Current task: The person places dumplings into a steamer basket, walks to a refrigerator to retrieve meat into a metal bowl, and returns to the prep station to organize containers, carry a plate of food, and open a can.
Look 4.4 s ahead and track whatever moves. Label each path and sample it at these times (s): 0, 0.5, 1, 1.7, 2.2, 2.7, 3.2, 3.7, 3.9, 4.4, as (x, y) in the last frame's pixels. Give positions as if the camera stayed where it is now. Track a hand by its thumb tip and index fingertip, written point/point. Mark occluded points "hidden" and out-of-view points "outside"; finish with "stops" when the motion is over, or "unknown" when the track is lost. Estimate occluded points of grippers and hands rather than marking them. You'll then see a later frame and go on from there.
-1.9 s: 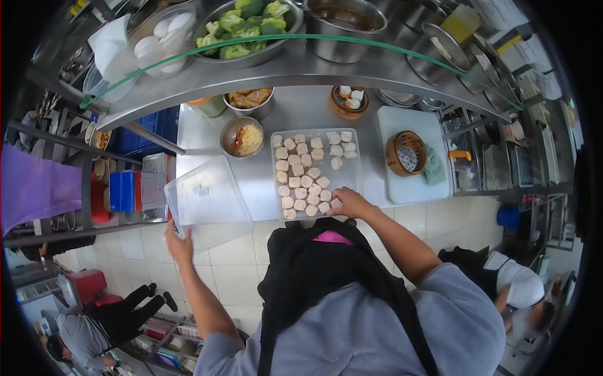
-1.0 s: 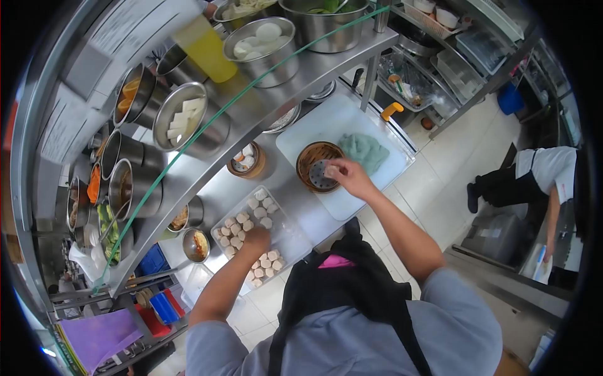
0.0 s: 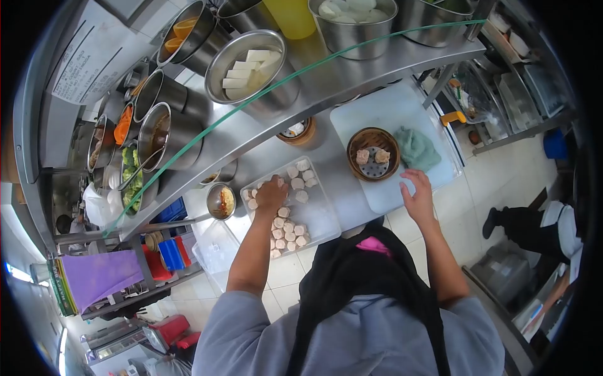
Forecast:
bamboo steamer with perforated metal liner: (373, 154) (373, 154) (373, 154) (373, 154) (373, 154) (377, 155) (357, 151) (295, 122) (286, 129) (286, 129)
bamboo steamer with white dumplings: (297, 130) (297, 130) (297, 130) (297, 130) (297, 130) (294, 126) (260, 107) hidden hidden hidden
pork dumpling: (382, 156) (382, 156) (382, 156) (386, 152) (388, 150) (390, 150) (390, 150) (300, 111) hidden hidden
pork dumpling: (363, 157) (363, 157) (363, 157) (363, 157) (363, 157) (363, 157) (363, 157) (288, 115) hidden hidden
pork dumpling: hidden (303, 189) (373, 167) (378, 165) (385, 164) (391, 163) (391, 163) (302, 121) hidden hidden
pork dumpling: hidden hidden hidden (356, 171) (374, 164) (379, 163) (379, 163) (291, 125) hidden hidden
left hand: (286, 186)/(278, 180) (314, 193)/(305, 186) (335, 172)/(332, 171) (361, 176)/(356, 164) (378, 169)/(371, 167) (278, 133)/(270, 134) (251, 114)/(256, 119) (215, 205)/(216, 198) (197, 261)/(188, 261) (213, 271)/(205, 271)
right hand: (404, 186)/(404, 177) (376, 201)/(375, 198) (402, 201)/(400, 198) (380, 172)/(379, 163) (394, 168)/(388, 161) (389, 187)/(398, 169) (366, 179)/(373, 165) (304, 141)/(307, 119) (315, 175)/(317, 159) (332, 219)/(331, 202)

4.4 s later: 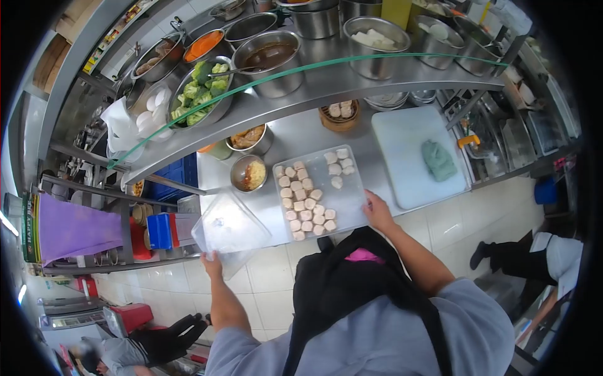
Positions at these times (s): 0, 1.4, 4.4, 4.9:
clear rectangular plastic lid: (231, 232) (329, 204) (230, 217) (230, 217)
clear plastic tub of dumplings: (320, 193) (327, 207) (231, 220) (231, 220)
left hand: (214, 250)/(203, 250) (302, 233)/(296, 238) unknown
right hand: (365, 206)/(367, 189) (374, 212)/(377, 201) unknown

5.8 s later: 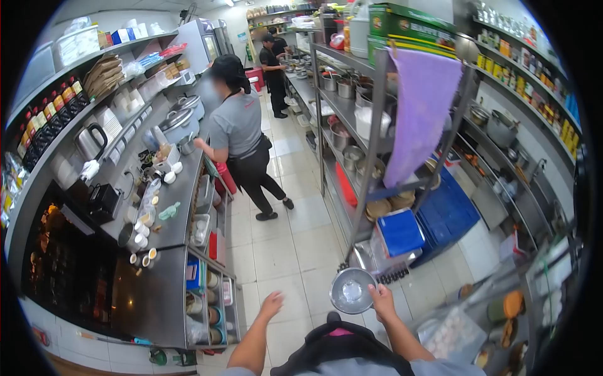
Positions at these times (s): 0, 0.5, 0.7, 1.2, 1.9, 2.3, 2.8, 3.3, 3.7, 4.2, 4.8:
small steel bowl: (353, 290) (302, 183) (302, 174) (290, 134) (288, 103) (287, 100) (249, 82) (257, 79) (250, 71) (250, 70) (241, 69)
gray refrigerator door: hidden hidden hidden (230, 61) (230, 61) (230, 61) (230, 61) (230, 61) (218, 51) (216, 55) (235, 53)
left hand: (283, 300)/(283, 296) (252, 276)/(253, 281) (252, 200)/(252, 204) (260, 143)/(260, 148) (243, 118)/(243, 122) (244, 86)/(243, 87) (236, 86)/(236, 88) (234, 51)/(232, 51) (232, 51)/(229, 51) (234, 50)/(230, 52) (251, 46)/(248, 46)
right hand: (369, 286)/(370, 293) (310, 181)/(313, 182) (308, 172)/(310, 172) (293, 131)/(295, 133) (291, 101)/(291, 102) (288, 98)/(290, 101) (252, 81)/(252, 81) (259, 78)/(259, 79) (252, 70)/(253, 71) (252, 69)/(252, 70) (241, 68)/(241, 69)

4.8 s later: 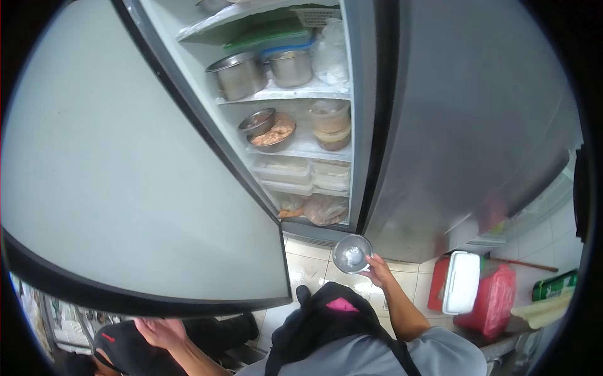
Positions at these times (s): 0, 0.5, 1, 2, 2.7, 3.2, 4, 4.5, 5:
small steel bowl: (352, 254) (340, 234) (363, 232) (344, 207) (296, 150) (263, 132) (274, 140) (232, 156) hidden
gray refrigerator door: (132, 179) (93, 85) (93, 85) (93, 85) (93, 85) (93, 85) (93, 85) (93, 85) (125, 135)
handful of pale meat pieces: hidden hidden hidden hidden outside (266, 138) (275, 148) (235, 160) hidden
left hand: (135, 318)/(135, 300) (198, 121)/(201, 111) (221, 44)/(220, 33) outside outside (202, 5)/(204, 3) outside (211, 158)/(215, 152) (101, 201)/(114, 199)
right hand: (367, 257)/(365, 256) (360, 234)/(355, 231) (379, 237)/(376, 234) (362, 210)/(357, 208) (319, 149)/(314, 153) (288, 126)/(282, 132) (297, 136)/(292, 141) (259, 146)/(255, 152) (287, 197)/(284, 191)

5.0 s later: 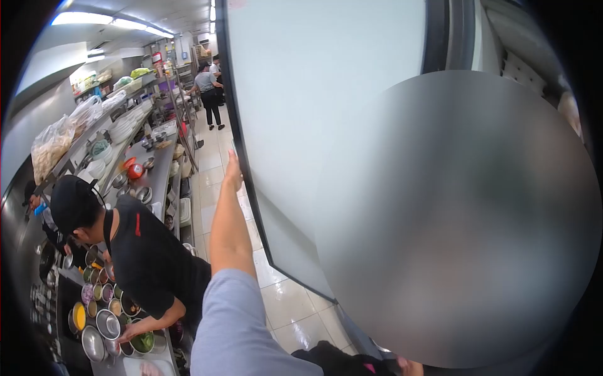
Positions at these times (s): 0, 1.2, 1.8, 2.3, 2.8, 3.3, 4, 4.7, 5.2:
small steel bowl: hidden hidden outside (339, 297) (260, 182) (192, 146) (193, 138) (201, 102) (197, 101)
gray refrigerator door: (316, 122) (437, 240) (488, 267) (452, 239) hidden hidden hidden hidden hidden
handful of pale meat pieces: hidden hidden outside (338, 299) (260, 182) (192, 145) (194, 138) (202, 102) (198, 101)
left hand: (228, 149)/(241, 156) outside outside/(463, 374) (330, 282)/(338, 275) (248, 182)/(247, 183) (188, 150)/(187, 152) (189, 140)/(188, 140) (198, 105)/(197, 105) (195, 102)/(194, 102)
right hand: (402, 335)/(402, 324) outside outside (345, 301)/(346, 296) (271, 181)/(272, 181) (236, 143)/(237, 145) (219, 119)/(220, 120) (234, 121)/(235, 121) (218, 97)/(218, 98)

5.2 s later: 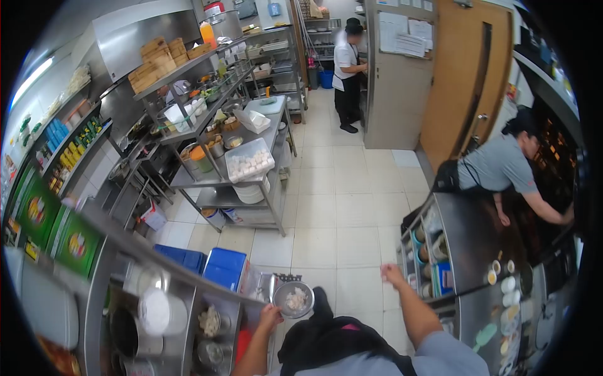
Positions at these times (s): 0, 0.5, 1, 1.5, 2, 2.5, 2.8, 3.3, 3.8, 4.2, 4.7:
small steel bowl: (294, 300) (285, 165) (233, 123) (222, 130) hidden hidden hidden hidden hidden hidden hidden
handful of pale meat pieces: (296, 300) (286, 164) (234, 123) (223, 131) hidden hidden hidden hidden hidden hidden hidden
white paper bowl: (259, 120) (259, 120) (259, 120) (255, 121) (260, 104) stops
round clear plastic container: hidden hidden hidden hidden (251, 97) (255, 90) (255, 79) (264, 81) stops
left hand: (281, 307)/(277, 309) (274, 173)/(272, 175) (234, 129)/(233, 130) (223, 132)/(223, 134) (249, 98)/(245, 99) (250, 88)/(248, 90) (251, 80)/(248, 83) (239, 69)/(232, 74) stops
right hand: (382, 271)/(381, 272) (381, 254)/(383, 256) (339, 153)/(341, 155) (262, 113)/(261, 113) (265, 96)/(264, 97) (258, 85)/(252, 94) (260, 71)/(253, 80) (265, 73)/(260, 82) stops

